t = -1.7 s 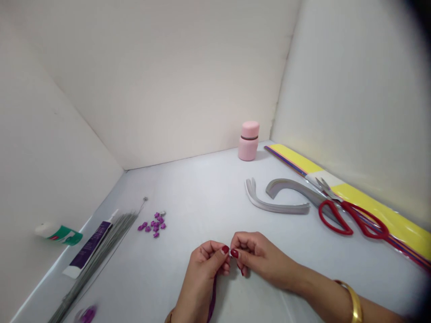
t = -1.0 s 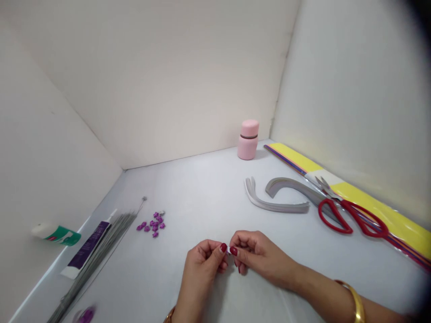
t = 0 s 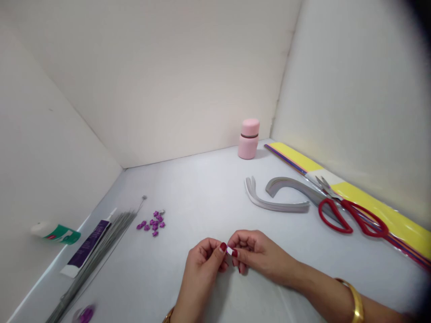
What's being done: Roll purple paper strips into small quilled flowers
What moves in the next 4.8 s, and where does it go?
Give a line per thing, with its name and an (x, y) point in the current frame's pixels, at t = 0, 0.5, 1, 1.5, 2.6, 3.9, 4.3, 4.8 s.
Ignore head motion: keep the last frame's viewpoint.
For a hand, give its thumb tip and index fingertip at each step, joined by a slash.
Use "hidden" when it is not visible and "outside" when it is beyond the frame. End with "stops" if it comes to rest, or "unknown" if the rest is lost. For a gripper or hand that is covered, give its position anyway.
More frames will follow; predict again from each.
purple and white paper strip: (229, 250) (227, 251) (228, 250) (230, 250) (199, 219) (233, 227) (235, 228) (236, 227)
left hand: (227, 243)/(227, 256) (228, 243)/(227, 257) (229, 246)/(232, 261) (231, 247)/(232, 261) (209, 236)/(210, 241) (228, 247)/(230, 246) (227, 247)/(229, 253) (235, 248)/(238, 263)
right hand: (230, 248)/(230, 255) (230, 251)/(231, 257) (229, 250)/(235, 252) (231, 241)/(232, 249) (230, 251)/(232, 257) (233, 243)/(236, 250) (234, 242)/(239, 249) (233, 247)/(237, 254)

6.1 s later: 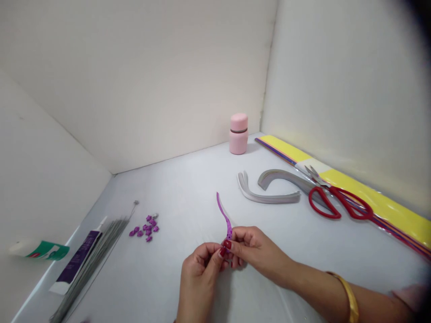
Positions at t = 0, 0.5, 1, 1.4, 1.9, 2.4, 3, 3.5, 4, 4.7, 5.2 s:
purple and white paper strip: (229, 227) (230, 226) (229, 227) (231, 225) (232, 222) (232, 221) (233, 221) (233, 221) (236, 220) (226, 226) (226, 226)
left hand: (225, 247)/(227, 256) (224, 247)/(225, 257) (227, 248)/(230, 259) (220, 257)/(231, 264) (223, 248)/(227, 259) (222, 246)/(222, 256) (221, 252)/(227, 259) (219, 253)/(225, 259) (219, 257)/(229, 262) (221, 246)/(221, 256) (222, 245)/(226, 257)

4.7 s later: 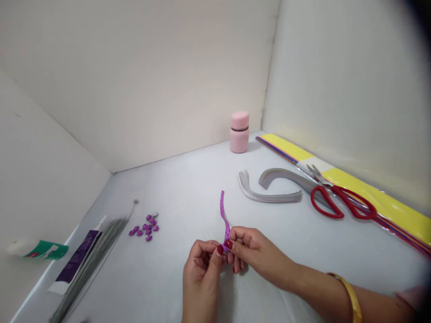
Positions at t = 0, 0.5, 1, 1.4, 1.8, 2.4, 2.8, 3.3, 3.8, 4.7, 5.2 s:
right hand: (225, 241)/(231, 251) (225, 249)/(232, 258) (224, 249)/(231, 257) (225, 240)/(229, 249) (224, 243)/(230, 251) (224, 244)/(232, 251) (223, 247)/(231, 254) (224, 247)/(230, 254) (225, 244)/(227, 252) (229, 244)/(229, 248) (233, 244)/(221, 250)

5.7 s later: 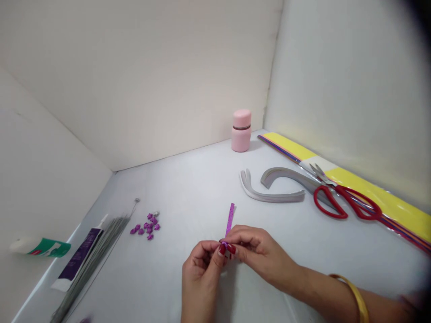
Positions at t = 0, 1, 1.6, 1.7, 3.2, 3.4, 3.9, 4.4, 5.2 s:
purple and white paper strip: (228, 228) (224, 243) (222, 243) (224, 247) (231, 264) (229, 265) (228, 261) (230, 260) (227, 253)
left hand: (226, 245)/(225, 251) (223, 242)/(221, 242) (221, 243)/(221, 243) (221, 243)/(219, 243) (220, 250)/(225, 249) (219, 254)/(231, 248) (221, 253)/(231, 245) (224, 248)/(228, 249) (222, 244)/(224, 250)
right hand: (228, 247)/(222, 253) (224, 252)/(223, 247) (226, 247)/(227, 255) (226, 249)/(227, 255) (224, 252)/(230, 265) (226, 249)/(228, 261) stops

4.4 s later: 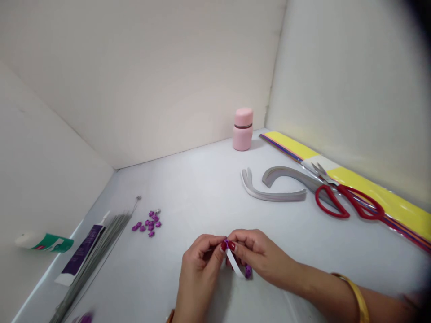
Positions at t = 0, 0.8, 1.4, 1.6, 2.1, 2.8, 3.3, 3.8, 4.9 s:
purple and white paper strip: (231, 257) (228, 250) (227, 250) (228, 251) (227, 245) (225, 243) (231, 246) (227, 243) (231, 249)
right hand: (228, 243)/(228, 256) (226, 245)/(228, 257) (226, 245)/(225, 255) (224, 246)/(227, 255) (227, 244)/(228, 258) (225, 245)/(228, 253) (228, 238)/(227, 246) (226, 242)/(228, 251) (228, 240)/(228, 250)

